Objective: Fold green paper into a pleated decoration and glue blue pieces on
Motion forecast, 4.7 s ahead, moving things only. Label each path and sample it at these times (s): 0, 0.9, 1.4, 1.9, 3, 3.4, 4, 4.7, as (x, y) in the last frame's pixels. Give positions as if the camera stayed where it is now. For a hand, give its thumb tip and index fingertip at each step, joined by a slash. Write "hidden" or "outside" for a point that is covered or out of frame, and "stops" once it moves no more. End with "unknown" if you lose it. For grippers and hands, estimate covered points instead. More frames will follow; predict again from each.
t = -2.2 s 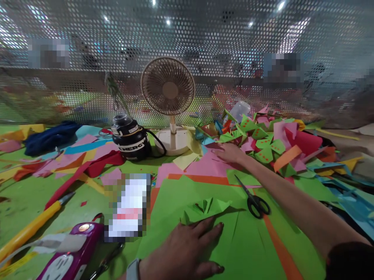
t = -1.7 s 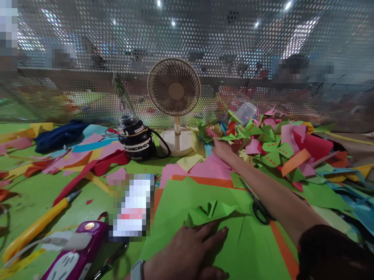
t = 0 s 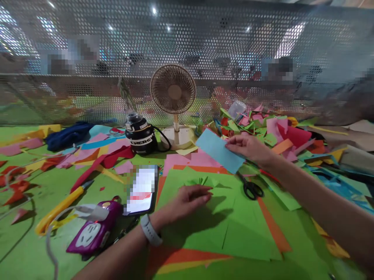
light blue paper rectangle: (220, 151) (208, 211) (207, 203) (209, 203) (211, 201) stops
left hand: (211, 201)/(214, 195) (202, 224)/(202, 227) (201, 211)/(201, 216) (204, 210)/(203, 215) (200, 214)/(197, 209) (236, 271)/(219, 206) (239, 276)/(221, 207) (237, 273)/(223, 208)
right hand: (224, 147)/(225, 147) (217, 226)/(213, 217) (216, 214)/(214, 214) (214, 214)/(216, 216) (225, 206)/(227, 210) (225, 206)/(226, 210) (225, 204)/(227, 210) (229, 208)/(230, 211)

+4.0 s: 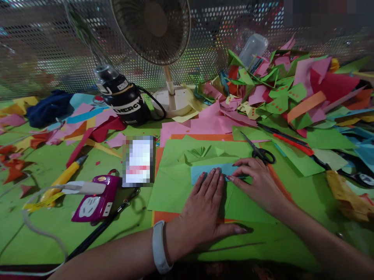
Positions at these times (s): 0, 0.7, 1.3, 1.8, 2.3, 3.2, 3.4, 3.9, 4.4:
left hand: (242, 238)/(227, 178) (241, 235)/(229, 178) (240, 232)/(224, 177) (240, 231)/(223, 179) (243, 230)/(224, 179) (243, 224)/(221, 183) (242, 225)/(220, 184) (237, 225)/(219, 175) (237, 226)/(220, 176)
right hand: (231, 174)/(232, 179) (235, 177)/(236, 180) (236, 175)/(239, 179) (243, 172)/(246, 178) (226, 200)/(223, 178) (227, 199)/(222, 177) (228, 199)/(222, 178) (226, 198)/(222, 177) (227, 199)/(220, 179)

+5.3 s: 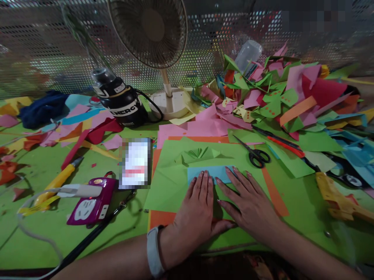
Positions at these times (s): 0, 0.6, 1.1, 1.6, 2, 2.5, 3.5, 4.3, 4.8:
left hand: (236, 227)/(211, 180) (235, 226)/(210, 181) (235, 226)/(211, 181) (210, 179)/(209, 179) (210, 181)/(208, 183) (192, 182)/(190, 186) (257, 250)/(220, 179) (218, 242)/(188, 180) (218, 238)/(211, 181)
right hand: (222, 200)/(215, 180) (225, 199)/(222, 178) (236, 193)/(234, 173) (223, 197)/(218, 179) (223, 196)/(217, 179) (224, 197)/(217, 179) (228, 196)/(217, 180) (224, 197)/(217, 179) (222, 195)/(217, 180)

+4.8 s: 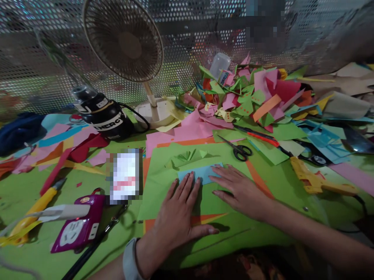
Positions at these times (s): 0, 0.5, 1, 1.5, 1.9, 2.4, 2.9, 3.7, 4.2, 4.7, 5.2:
light blue paper rectangle: (201, 175) (200, 174) (201, 174) (202, 174) (201, 174) (202, 174) (202, 174) (203, 175) (200, 177) (203, 176) (214, 171)
left hand: (214, 233)/(202, 179) (216, 233)/(204, 179) (217, 233)/(205, 180) (225, 228)/(205, 175) (228, 231)/(212, 177) (228, 230)/(213, 177) (226, 227)/(213, 179) (202, 232)/(192, 184) (204, 232)/(194, 184) (201, 221)/(191, 184) (223, 179)/(210, 194)
right hand: (214, 191)/(208, 178) (204, 182)/(207, 182) (216, 178)/(219, 181) (221, 177)/(224, 180) (221, 177)/(223, 180) (223, 174)/(224, 171) (208, 206)/(211, 175) (224, 189)/(228, 167) (203, 186)/(219, 185) (221, 183)/(240, 183) (222, 181)/(240, 182)

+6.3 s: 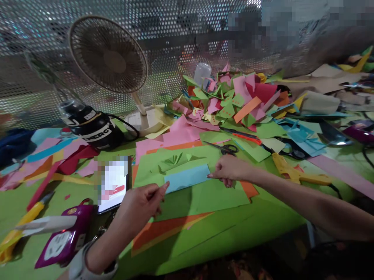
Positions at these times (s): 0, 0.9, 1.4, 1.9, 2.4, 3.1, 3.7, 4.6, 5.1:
light blue paper rectangle: (187, 178) (184, 172) (177, 173) (171, 174) stops
red and black utility knife: (245, 137) (242, 134) (251, 142) (217, 167) (213, 172) (208, 173) (209, 177) (209, 178) (204, 179)
left hand: (171, 187)/(162, 204) (197, 214)/(194, 175) (196, 222)/(191, 177) (196, 217)/(187, 175) (196, 218)/(187, 175) (196, 218)/(187, 174) (197, 219)/(186, 173) (189, 217)/(175, 174) (189, 218)/(177, 176)
right hand: (202, 180)/(221, 181) (241, 137)/(239, 132) (251, 147)/(250, 142) (222, 169)/(215, 163) (219, 174)/(211, 168) (217, 177)/(208, 171) (215, 180)/(206, 174) (212, 181)/(206, 175) (207, 182)/(201, 174)

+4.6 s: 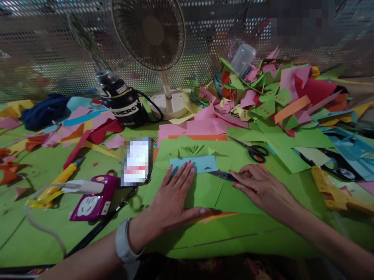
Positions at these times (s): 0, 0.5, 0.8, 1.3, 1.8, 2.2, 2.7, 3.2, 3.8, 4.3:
light blue paper rectangle: (194, 165) (193, 165) (193, 164) (197, 165) (204, 165) stops
red and black utility knife: (233, 178) (228, 178) (226, 177) (233, 178) (235, 178) (234, 180) (231, 182) (229, 179) (222, 181) (221, 181)
left hand: (207, 212)/(200, 166) (207, 214)/(199, 168) (207, 214)/(198, 167) (211, 215)/(202, 169) (214, 218)/(206, 169) (214, 218)/(206, 168) (214, 218)/(205, 168) (206, 218)/(198, 169) (207, 220)/(198, 170) (199, 215)/(189, 167)
right hand: (237, 182)/(229, 174) (232, 182)/(224, 172) (231, 182)/(223, 172) (235, 181)/(227, 170) (235, 181)/(228, 171) (236, 183)/(227, 174) (234, 185)/(225, 175) (229, 183)/(222, 174) (226, 185)/(218, 176) (225, 185)/(218, 176)

